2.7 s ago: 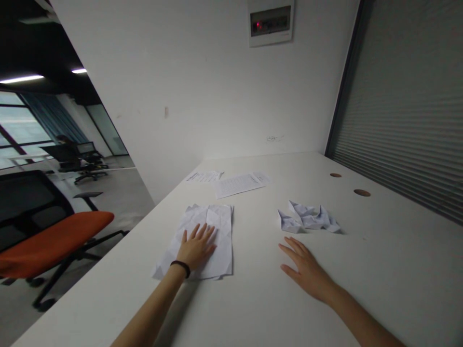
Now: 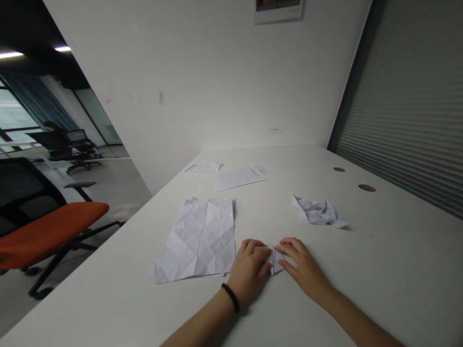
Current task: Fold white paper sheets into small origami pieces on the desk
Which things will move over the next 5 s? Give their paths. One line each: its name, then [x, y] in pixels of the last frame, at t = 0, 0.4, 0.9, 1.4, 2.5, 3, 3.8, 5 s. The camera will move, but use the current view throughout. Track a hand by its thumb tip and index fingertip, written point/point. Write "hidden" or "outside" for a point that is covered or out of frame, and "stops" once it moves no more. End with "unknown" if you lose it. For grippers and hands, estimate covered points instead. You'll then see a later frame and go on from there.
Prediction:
left hand: [269, 264]/[274, 251] [265, 266]/[275, 258] [265, 265]/[270, 244] [263, 266]/[276, 247] [264, 266]/[277, 264] [274, 276]/[274, 252] [263, 252]/[268, 242] [267, 264]/[271, 255]
right hand: [281, 259]/[273, 251] [277, 271]/[269, 259] [277, 261]/[272, 262] [280, 261]/[276, 259] [289, 261]/[277, 264] [286, 281]/[270, 256] [279, 266]/[277, 240] [280, 262]/[271, 251]

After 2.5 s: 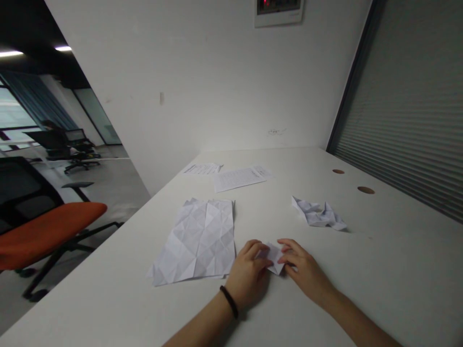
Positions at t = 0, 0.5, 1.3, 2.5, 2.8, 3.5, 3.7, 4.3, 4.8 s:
left hand: [264, 268]/[277, 266] [274, 278]/[274, 254] [263, 254]/[268, 243] [267, 266]/[271, 257] [258, 265]/[276, 248] [263, 265]/[269, 266] [261, 262]/[268, 265] [254, 270]/[267, 240] [280, 298]/[282, 263]
right hand: [289, 264]/[277, 266] [286, 284]/[270, 258] [279, 268]/[277, 242] [280, 264]/[271, 253] [284, 262]/[279, 241] [285, 265]/[276, 257] [288, 264]/[279, 249] [289, 265]/[285, 255] [297, 270]/[277, 260]

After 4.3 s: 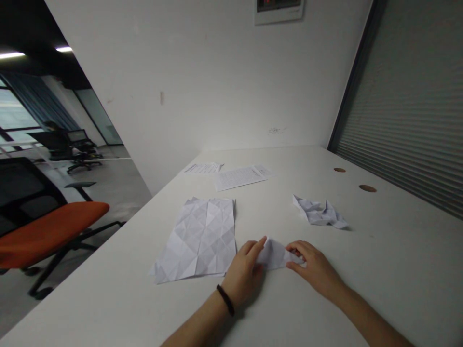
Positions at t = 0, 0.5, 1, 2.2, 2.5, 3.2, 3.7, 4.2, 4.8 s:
white origami paper: [275, 255] [280, 263] [278, 261] [279, 266] [280, 267] [282, 266] [281, 255] [282, 256] [270, 251]
left hand: [255, 268]/[268, 239] [281, 296]/[283, 261] [277, 275]/[278, 259] [264, 260]/[268, 255] [261, 264]/[267, 255] [286, 315]/[284, 262] [276, 278]/[271, 239] [260, 265]/[275, 239] [244, 265]/[263, 254]
right hand: [290, 263]/[286, 253] [298, 268]/[278, 258] [292, 271]/[277, 249] [287, 257]/[279, 246] [287, 260]/[281, 244] [299, 274]/[279, 265] [291, 260]/[285, 233] [291, 254]/[286, 231] [304, 262]/[282, 253]

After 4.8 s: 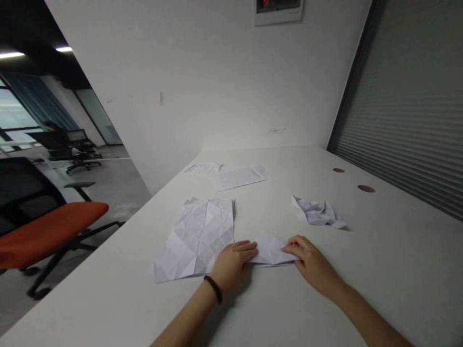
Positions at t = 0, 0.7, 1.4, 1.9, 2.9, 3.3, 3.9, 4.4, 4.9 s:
white origami paper: [268, 251] [270, 251] [270, 255] [271, 256] [274, 258] [263, 247] [269, 257] [269, 253] [269, 246]
left hand: [243, 264]/[262, 254] [248, 271]/[266, 248] [269, 272]/[270, 249] [263, 270]/[266, 248] [277, 289]/[269, 250] [253, 247]/[258, 234] [250, 247]/[246, 227] [251, 257]/[256, 241] [267, 276]/[264, 262]
right hand: [302, 261]/[281, 253] [287, 262]/[279, 244] [279, 274]/[270, 249] [287, 265]/[279, 248] [290, 253]/[290, 251] [288, 257]/[287, 227] [292, 257]/[284, 243] [295, 257]/[293, 258] [290, 266]/[283, 260]

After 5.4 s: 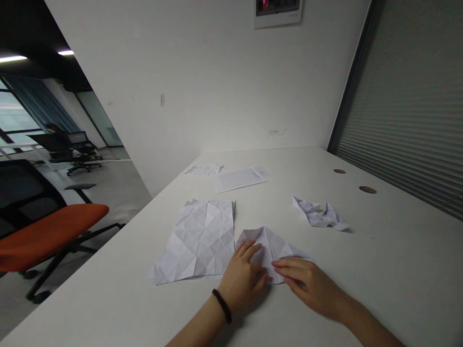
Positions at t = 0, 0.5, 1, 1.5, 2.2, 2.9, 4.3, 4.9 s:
white origami paper: [269, 254] [269, 255] [273, 258] [282, 284] [284, 287] [284, 284] [202, 242] [200, 244]
left hand: [265, 276]/[266, 276] [261, 280]/[266, 259] [268, 293]/[265, 251] [250, 256]/[259, 248] [278, 299]/[274, 257] [245, 269]/[256, 249] [212, 238]/[211, 222] [235, 243]/[234, 224]
right hand: [287, 279]/[270, 271] [286, 282]/[271, 261] [296, 287]/[290, 244] [308, 254]/[301, 247] [296, 256]/[288, 238] stops

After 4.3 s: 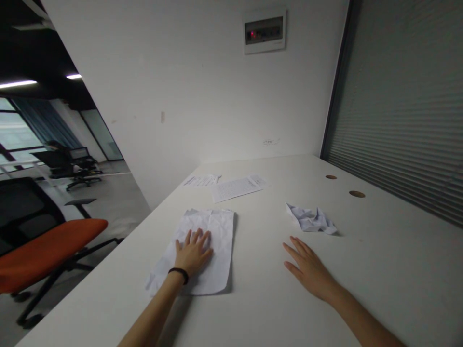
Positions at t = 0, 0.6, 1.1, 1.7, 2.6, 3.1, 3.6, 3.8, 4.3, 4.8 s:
white paper boat: [310, 226] [310, 226] [310, 226] [303, 240] [273, 273] [270, 265] [271, 268] [271, 269] [268, 265] [272, 265]
left hand: [209, 247]/[209, 232] [232, 250]/[230, 232] [261, 282]/[261, 256] [260, 281]/[260, 256] [269, 279]/[269, 276] [266, 274]/[265, 254] [267, 281]/[271, 264] [266, 283]/[271, 261] [263, 272]/[264, 248] [259, 278]/[269, 251]
right hand: [287, 262]/[284, 245] [287, 261]/[284, 245] [314, 237]/[312, 223] [306, 242]/[302, 238] [275, 273]/[277, 278] [277, 264]/[276, 258] [276, 272]/[268, 269] [274, 281]/[265, 265] [274, 270]/[266, 267] [281, 267]/[275, 268]

